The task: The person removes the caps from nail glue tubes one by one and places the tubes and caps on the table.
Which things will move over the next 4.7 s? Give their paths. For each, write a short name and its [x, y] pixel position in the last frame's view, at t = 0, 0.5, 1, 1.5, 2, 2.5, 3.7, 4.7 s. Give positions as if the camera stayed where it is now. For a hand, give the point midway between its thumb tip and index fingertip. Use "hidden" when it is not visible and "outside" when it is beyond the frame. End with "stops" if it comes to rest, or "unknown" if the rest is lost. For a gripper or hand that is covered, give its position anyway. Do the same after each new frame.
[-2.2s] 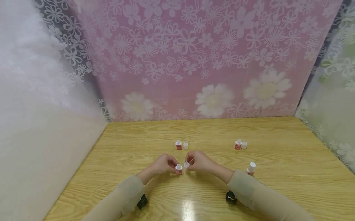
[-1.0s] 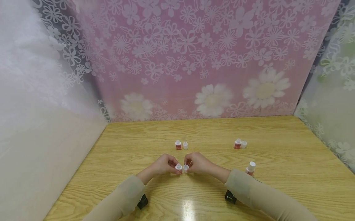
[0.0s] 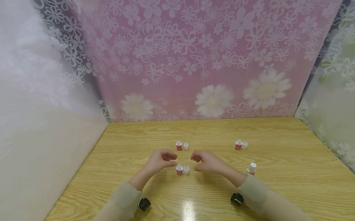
left hand: [181, 160] [192, 158] [206, 158] [224, 159] [236, 159] [243, 164] [251, 171] [253, 171]
right hand: [196, 163] [207, 161] [220, 158] [233, 157] [247, 158] [251, 162] stops

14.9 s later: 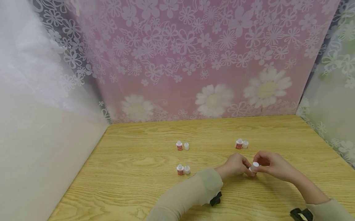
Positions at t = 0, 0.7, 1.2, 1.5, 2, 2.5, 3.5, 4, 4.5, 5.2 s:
white glue cap with brush: [255, 166] [255, 165] [255, 165] [255, 164] [257, 161] [258, 160] [262, 159] [263, 157] [265, 154] [268, 149]
right hand: [256, 166] [253, 165] [256, 165] [256, 162] [258, 159] [259, 158] [262, 157] unknown

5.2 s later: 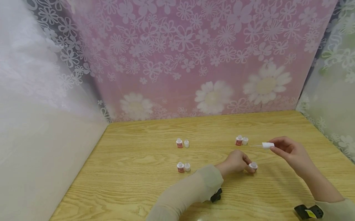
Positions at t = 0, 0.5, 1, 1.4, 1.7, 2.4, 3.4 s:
white glue cap with brush: [268, 145] [267, 145] [267, 146] [268, 146] [268, 147] [263, 158] [260, 165]
right hand: [272, 145] [273, 148] [272, 149] [271, 147] [271, 148] [263, 159] [260, 166]

